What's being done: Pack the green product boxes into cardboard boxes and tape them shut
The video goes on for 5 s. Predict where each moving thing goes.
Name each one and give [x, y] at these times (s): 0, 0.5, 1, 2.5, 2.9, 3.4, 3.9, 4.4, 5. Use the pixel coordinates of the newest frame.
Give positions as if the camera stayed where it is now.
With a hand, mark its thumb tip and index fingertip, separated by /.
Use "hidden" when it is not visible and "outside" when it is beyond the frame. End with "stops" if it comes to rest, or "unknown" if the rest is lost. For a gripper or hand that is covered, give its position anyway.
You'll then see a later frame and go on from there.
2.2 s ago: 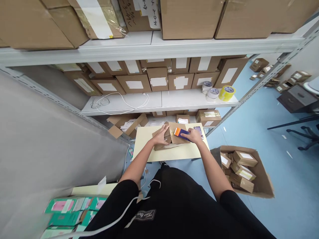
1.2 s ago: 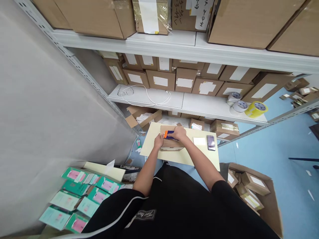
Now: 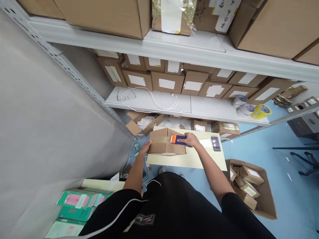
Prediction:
small cardboard box: [166, 142] [165, 143] [183, 149] hidden [181, 146] [183, 145] [181, 145] [180, 144] [182, 144]
orange and blue tape dispenser: [178, 139] [159, 140] [179, 145] [167, 133] [180, 140] [215, 158] [199, 154] [207, 155] [209, 157]
left hand: [153, 139]/[155, 140] [150, 137]/[152, 138] [170, 140]/[169, 138] unknown
right hand: [178, 140]/[183, 140] [157, 141]/[164, 139] [179, 144]/[184, 145] [166, 133]/[173, 131] [181, 140]/[187, 140] [214, 157]/[221, 159] [201, 155]/[204, 155] [211, 157]/[211, 157] [199, 144]/[192, 144]

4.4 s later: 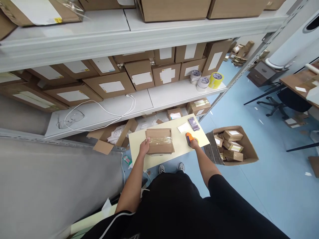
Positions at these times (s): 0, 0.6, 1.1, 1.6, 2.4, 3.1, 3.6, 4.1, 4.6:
small cardboard box: [159, 141] [160, 141] [161, 132] stops
white adhesive label: hidden hidden hidden hidden [183, 126] [184, 126] [187, 125] [195, 122] [203, 121]
left hand: [149, 138]/[150, 139] [148, 140]/[151, 139] [157, 150]/[151, 143] [158, 143]/[153, 136] [181, 129]/[178, 126] [180, 127]/[181, 128] [182, 125]/[181, 122] [191, 124]/[190, 119] [192, 122]/[190, 123]
right hand: [190, 140]/[191, 139] [171, 135]/[168, 137] unknown

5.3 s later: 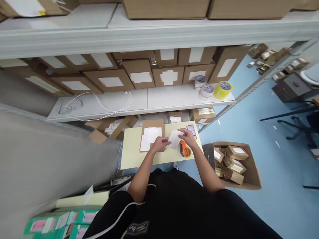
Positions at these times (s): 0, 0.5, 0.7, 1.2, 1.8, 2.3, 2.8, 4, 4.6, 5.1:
white adhesive label: [175, 139] [132, 129] [123, 129] [116, 127] [121, 128] [125, 135] [124, 139] [106, 138] [139, 140] [155, 143]
left hand: [172, 142]/[170, 143] [129, 135]/[131, 134] [120, 135]/[124, 134] [113, 133]/[117, 132] [122, 134]/[119, 128] [118, 136]/[126, 138] [122, 142]/[124, 143] [64, 161]/[71, 158] [133, 149]/[132, 144] [151, 146]/[148, 147]
right hand: [178, 135]/[177, 131] [142, 140]/[144, 138] [131, 140]/[133, 138] [126, 137]/[128, 139] [128, 137]/[131, 138] [128, 139]/[131, 140] [122, 141]/[128, 141] [101, 136]/[106, 135] [139, 144]/[142, 146] unknown

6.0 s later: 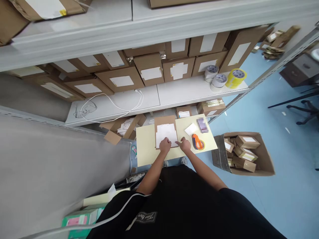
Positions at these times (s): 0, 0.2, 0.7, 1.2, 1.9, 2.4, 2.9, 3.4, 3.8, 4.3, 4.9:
small cardboard box: [166, 131] [166, 131] [159, 131] [151, 134] [169, 134] [174, 134] [175, 135] [189, 130] [225, 136] [244, 140] [235, 148]
white adhesive label: [171, 138] [170, 137] [159, 137] hidden hidden hidden hidden hidden hidden hidden hidden
left hand: [169, 142]/[169, 143] [173, 142]/[172, 137] [161, 142]/[159, 133] [143, 144]/[140, 138] [160, 148]/[158, 138] [163, 147]/[160, 137] [163, 147]/[161, 137] [175, 144]/[175, 131] [225, 145]/[224, 133] [260, 144]/[253, 130] [244, 130]/[239, 120]
right hand: [176, 142]/[180, 141] [177, 142]/[178, 141] [161, 146]/[164, 141] [157, 144]/[159, 140] [169, 149]/[173, 146] [168, 145]/[176, 144] [169, 146]/[175, 144] [187, 152]/[193, 145] [236, 158]/[241, 154] [308, 156]/[308, 154] [276, 134]/[275, 128]

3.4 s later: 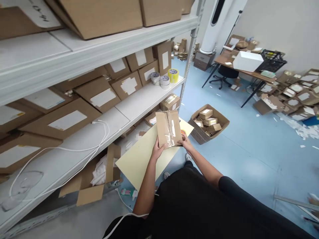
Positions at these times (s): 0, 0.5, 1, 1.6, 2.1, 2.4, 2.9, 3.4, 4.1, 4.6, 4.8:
small cardboard box: [168, 129] [194, 117] [206, 111] [205, 120] stops
orange and blue tape dispenser: [183, 134] [183, 134] [183, 134] [183, 134] [183, 134] [183, 134] [178, 132] [176, 130] [169, 125] [153, 141] [153, 140]
left hand: [166, 143]/[159, 134] [197, 118]/[191, 112] [213, 105]/[205, 100] [200, 103]/[194, 99] [172, 118]/[166, 115] [155, 136]/[151, 133] [165, 143]/[162, 142] [175, 145]/[172, 144] [163, 131]/[160, 126] [145, 146]/[148, 146] [141, 141]/[144, 142]
right hand: [178, 141]/[179, 134] [208, 122]/[209, 118] [233, 97]/[233, 96] [214, 94]/[212, 92] [181, 111]/[178, 109] [171, 124]/[168, 122] [180, 134]/[181, 135] unknown

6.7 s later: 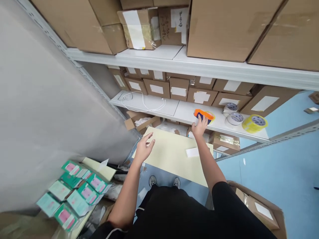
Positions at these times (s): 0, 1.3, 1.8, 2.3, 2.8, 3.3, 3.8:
green and pink product box: [71, 167] [71, 167] [71, 170] [69, 172] [65, 173] [97, 161] [140, 149]
left hand: [154, 140]/[153, 133] [28, 222]/[27, 217] [76, 173]/[73, 176] [77, 175]/[74, 176] [70, 181]/[65, 177] [95, 174]/[95, 164] [138, 157]/[137, 148]
right hand: [194, 124]/[198, 116] [74, 182]/[72, 174] [87, 169]/[83, 165] [73, 175]/[70, 172] [75, 174]/[73, 170] [101, 166]/[104, 157] [141, 152]/[146, 146]

